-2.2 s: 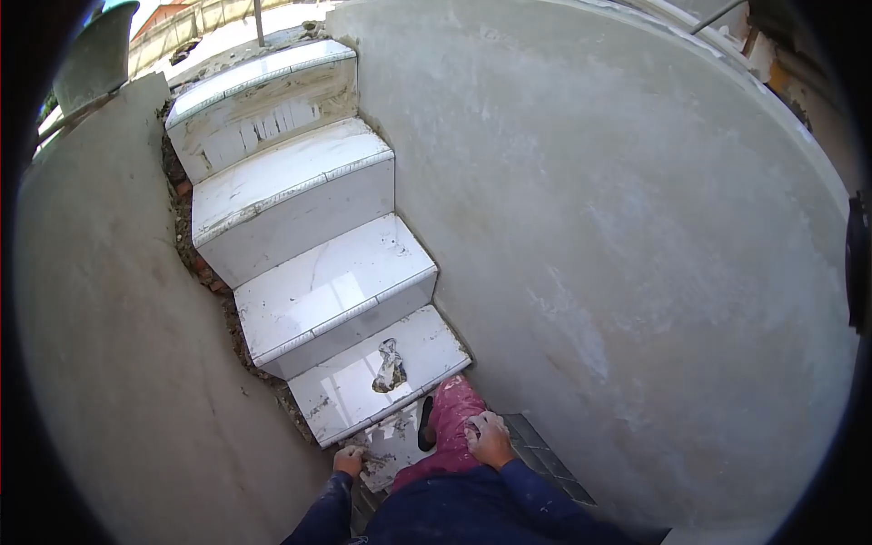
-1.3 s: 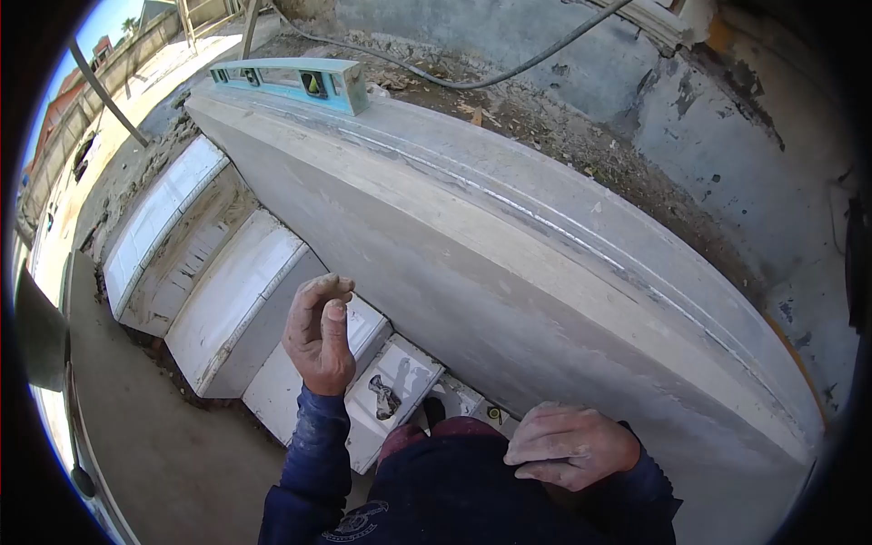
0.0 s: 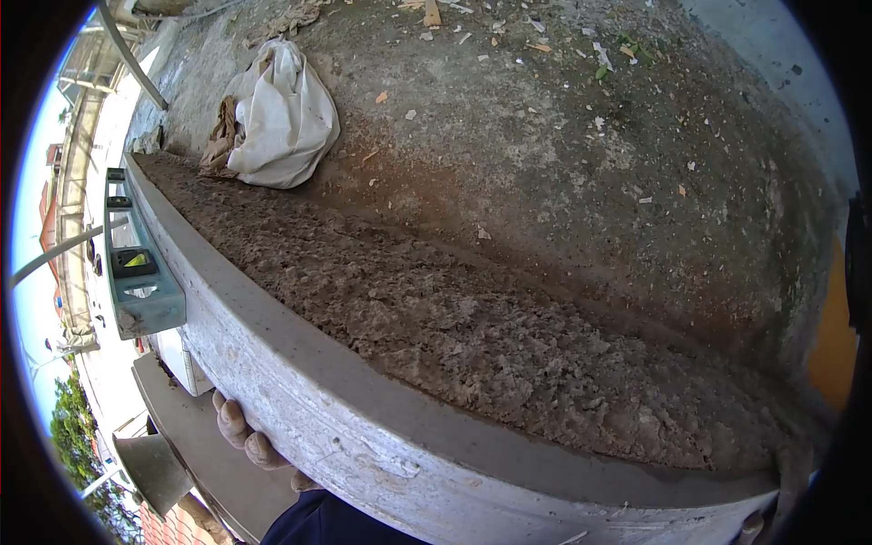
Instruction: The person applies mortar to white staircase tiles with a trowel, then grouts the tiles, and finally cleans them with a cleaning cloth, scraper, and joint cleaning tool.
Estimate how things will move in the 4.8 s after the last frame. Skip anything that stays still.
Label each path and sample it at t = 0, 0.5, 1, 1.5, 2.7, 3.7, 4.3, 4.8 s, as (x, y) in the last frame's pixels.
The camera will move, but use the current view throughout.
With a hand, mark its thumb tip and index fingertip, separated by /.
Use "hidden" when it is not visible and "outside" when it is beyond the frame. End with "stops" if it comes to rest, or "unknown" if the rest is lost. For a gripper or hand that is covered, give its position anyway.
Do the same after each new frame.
white sack with crumpled brown paper: (279, 116) (279, 116) (279, 116) (279, 116) (279, 116) (279, 116) (289, 60) (243, 94)
flat piece of brown paper: hidden hidden hidden hidden hidden (210, 88) (222, 73) (205, 75)
left hand: (311, 457)/(247, 443) (285, 468)/(220, 428) (295, 455)/(236, 391) (304, 487)/(280, 412) (320, 504)/(256, 449) (122, 201)/(128, 201) stops
right hand: (755, 517)/(787, 447) (753, 521)/(788, 450) (739, 530)/(786, 457) (748, 527)/(776, 463) unknown

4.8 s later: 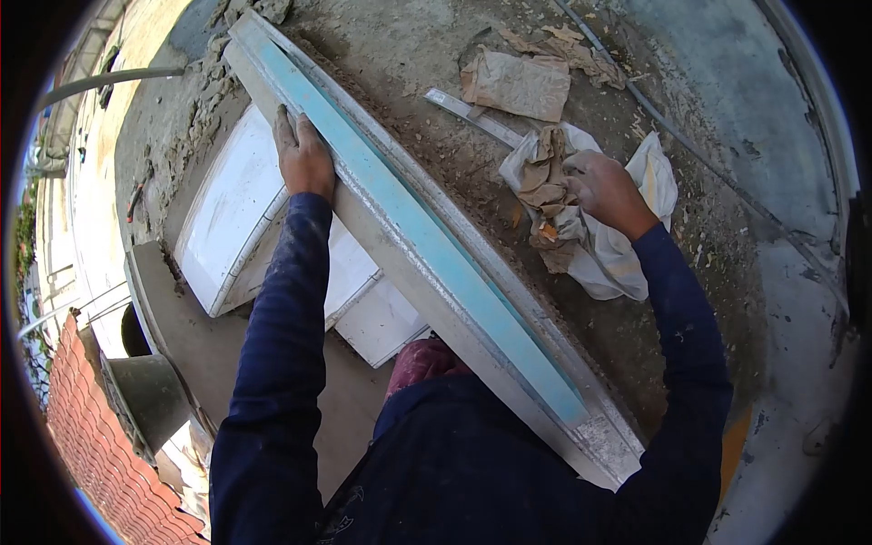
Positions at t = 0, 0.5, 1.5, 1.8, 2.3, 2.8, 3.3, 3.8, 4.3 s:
white sack with crumpled brown paper: (593, 211) (574, 222) (574, 222) (574, 222) (574, 222) hidden hidden hidden hidden
flat piece of brown paper: (518, 84) (513, 82) (495, 62) (489, 86) hidden hidden hidden hidden hidden
narrow flat metal scraper: hidden hidden hidden (581, 90) (531, 300) (494, 394) (444, 308) (431, 268) (429, 266)
right hand: (570, 183)/(571, 165) (503, 126)/(506, 119) (501, 85)/(489, 76) (607, 25)/(597, 15) unknown

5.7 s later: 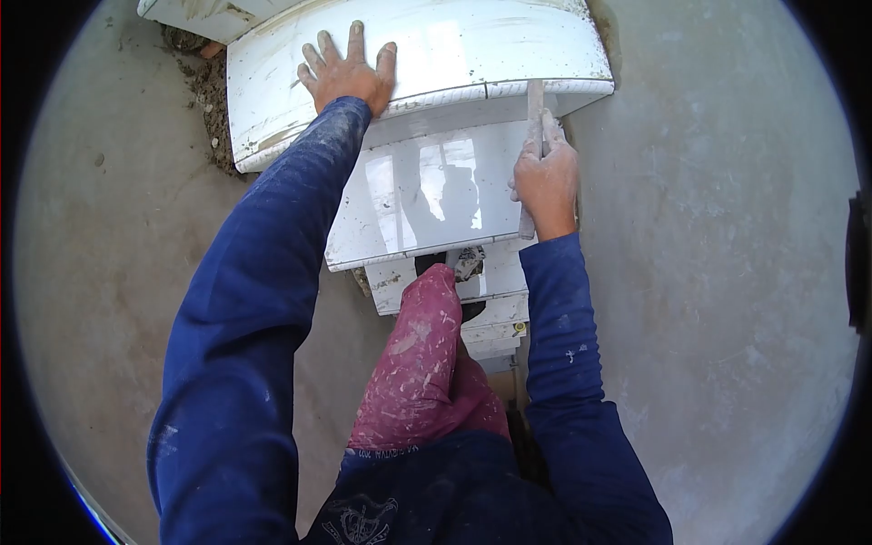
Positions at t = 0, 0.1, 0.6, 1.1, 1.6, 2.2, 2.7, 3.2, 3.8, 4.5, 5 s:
narrow flat metal scraper: (533, 153) (519, 154) (456, 160) (471, 139) outside outside outside outside outside outside outside
right hand: (525, 146)/(536, 120) (517, 147)/(526, 119) (458, 155)/(469, 122) (487, 118)/(488, 91) outside outside outside outside outside outside outside

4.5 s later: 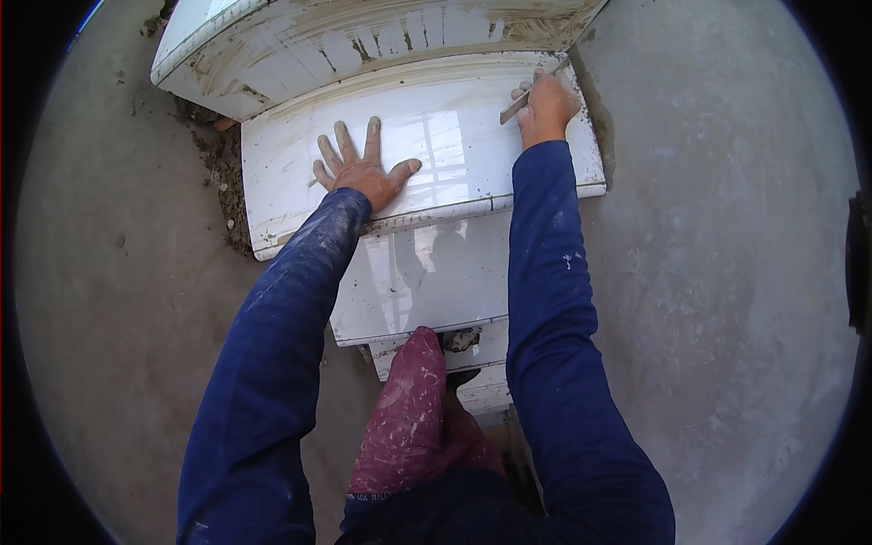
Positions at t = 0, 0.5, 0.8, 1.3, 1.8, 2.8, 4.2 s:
narrow flat metal scraper: (535, 90) (573, 85) (568, 83) (542, 88) (552, 86) (308, 128) (392, 102)
right hand: (542, 74)/(547, 67) (563, 87)/(569, 88) (562, 84)/(567, 86) (545, 69)/(552, 72) (549, 74)/(558, 74) (323, 100)/(329, 94) (404, 112)/(406, 97)

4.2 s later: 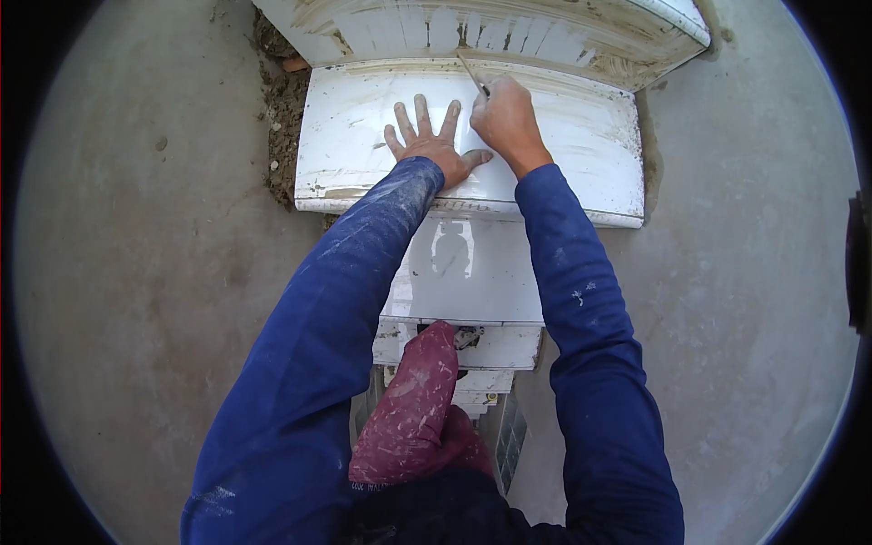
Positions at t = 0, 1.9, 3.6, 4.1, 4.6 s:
narrow flat metal scraper: (484, 90) hidden (446, 169) (511, 229) (554, 274)

